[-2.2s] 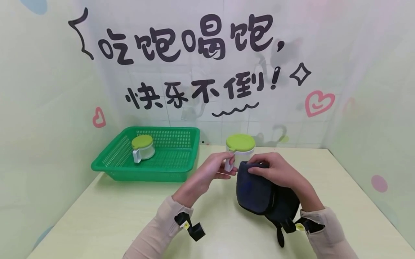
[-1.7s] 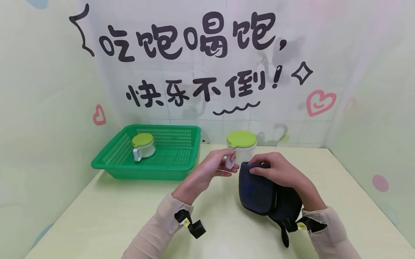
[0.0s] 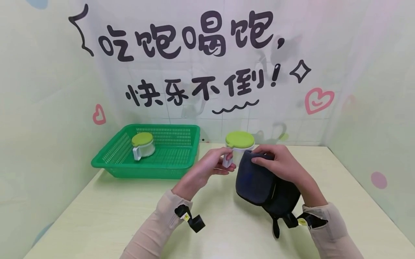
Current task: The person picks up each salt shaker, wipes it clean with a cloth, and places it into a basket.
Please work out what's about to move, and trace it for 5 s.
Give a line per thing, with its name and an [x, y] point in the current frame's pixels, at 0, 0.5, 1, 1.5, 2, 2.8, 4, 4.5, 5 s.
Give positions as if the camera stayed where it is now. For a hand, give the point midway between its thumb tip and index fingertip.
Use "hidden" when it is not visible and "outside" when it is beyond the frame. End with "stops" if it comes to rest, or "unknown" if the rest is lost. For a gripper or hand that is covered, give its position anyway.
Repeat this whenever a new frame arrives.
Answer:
dark blue cleaning cloth: [265, 186] [267, 192] [268, 187] [271, 192] [270, 189] [271, 192] [275, 183] [277, 180] [271, 186]
right hand: [245, 158] [242, 165] [246, 159] [246, 165] [247, 161] [246, 165] [255, 155] [257, 152] [246, 157]

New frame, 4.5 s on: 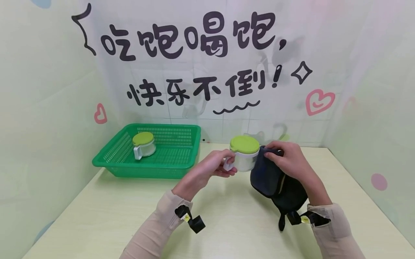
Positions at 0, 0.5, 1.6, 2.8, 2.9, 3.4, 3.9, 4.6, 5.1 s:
salt shaker with green lid: [244, 153] [239, 148] [243, 152] [242, 164] [244, 167] [246, 174] [251, 188] [242, 164] [236, 143]
dark blue cleaning cloth: [278, 181] [272, 186] [276, 183] [276, 183] [275, 183] [274, 185] [275, 195] [276, 188] [272, 189]
left hand: [226, 159] [224, 155] [222, 157] [212, 160] [212, 162] [219, 167] [226, 176] [215, 157] [213, 149]
right hand: [258, 153] [247, 158] [256, 153] [255, 153] [254, 153] [250, 157] [241, 166] [250, 157] [249, 158]

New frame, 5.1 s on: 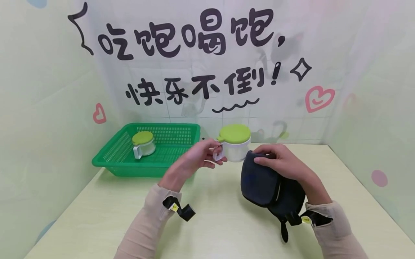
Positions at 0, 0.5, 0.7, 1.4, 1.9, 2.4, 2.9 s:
salt shaker with green lid: [235, 142] [234, 142] [238, 143] [188, 135] [169, 136] [168, 142] [167, 144]
dark blue cleaning cloth: [271, 188] [265, 182] [269, 179] [271, 174] [272, 173] stops
left hand: [211, 148] [216, 149] [217, 151] [172, 139] [158, 135] [158, 142] [160, 150]
right hand: [248, 156] [247, 150] [251, 147] [257, 143] [258, 142] [260, 142] [263, 142]

